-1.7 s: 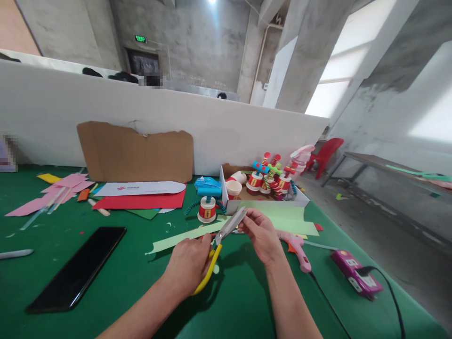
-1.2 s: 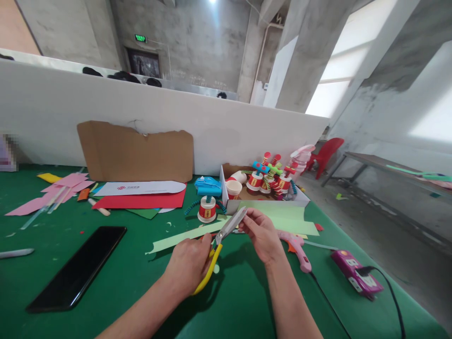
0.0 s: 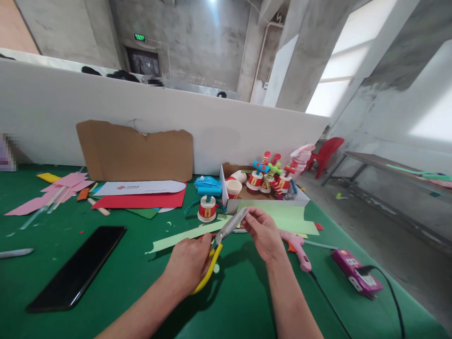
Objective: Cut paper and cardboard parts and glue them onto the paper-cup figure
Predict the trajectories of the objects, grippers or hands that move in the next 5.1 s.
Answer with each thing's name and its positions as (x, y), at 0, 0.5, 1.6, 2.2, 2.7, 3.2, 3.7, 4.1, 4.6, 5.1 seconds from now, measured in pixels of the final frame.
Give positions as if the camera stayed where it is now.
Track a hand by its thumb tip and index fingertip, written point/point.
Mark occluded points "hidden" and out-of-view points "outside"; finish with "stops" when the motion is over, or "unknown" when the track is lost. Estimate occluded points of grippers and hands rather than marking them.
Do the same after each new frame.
yellow and red handled scissors: (218, 240) (218, 239) (191, 218) (187, 215) (201, 220) (204, 226) (209, 232) (211, 233) stops
small light green paper piece: (246, 213) (245, 212) (214, 231) (214, 220) (230, 216) (236, 214) (239, 211) stops
left hand: (205, 252)/(206, 247) (206, 252)/(208, 248) (216, 230)/(207, 226) (216, 219)/(204, 215) (201, 226)/(197, 221) (197, 235)/(196, 232) (201, 243)/(203, 234) (199, 244)/(205, 232) stops
right hand: (244, 213)/(244, 213) (244, 211)/(245, 213) (215, 235)/(216, 226) (215, 224)/(215, 223) (230, 215)/(234, 217) (239, 210)/(240, 213) (239, 212)/(238, 213) (237, 213)/(236, 214) stops

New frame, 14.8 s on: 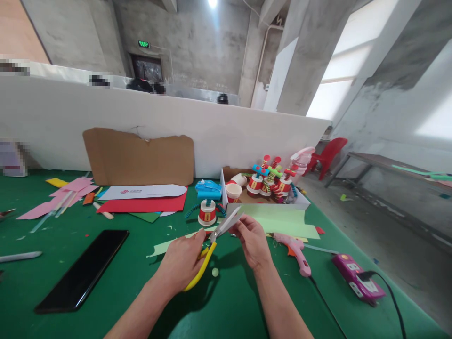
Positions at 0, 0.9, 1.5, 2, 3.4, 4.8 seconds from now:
yellow and red handled scissors: (213, 238) (213, 238) (208, 232) (190, 222) (212, 238) (213, 238)
small light green paper piece: (237, 218) (237, 218) (231, 220) (223, 227) (236, 218) (236, 218)
left hand: (205, 248)/(206, 239) (203, 249)/(206, 239) (202, 241)/(201, 239) (202, 228)/(196, 231) (205, 249)/(206, 241) (206, 249)/(207, 241)
right hand: (234, 219)/(233, 218) (234, 219)/(233, 219) (234, 218)/(232, 218) (223, 226)/(223, 219) (233, 219)/(232, 221) (232, 220)/(232, 220)

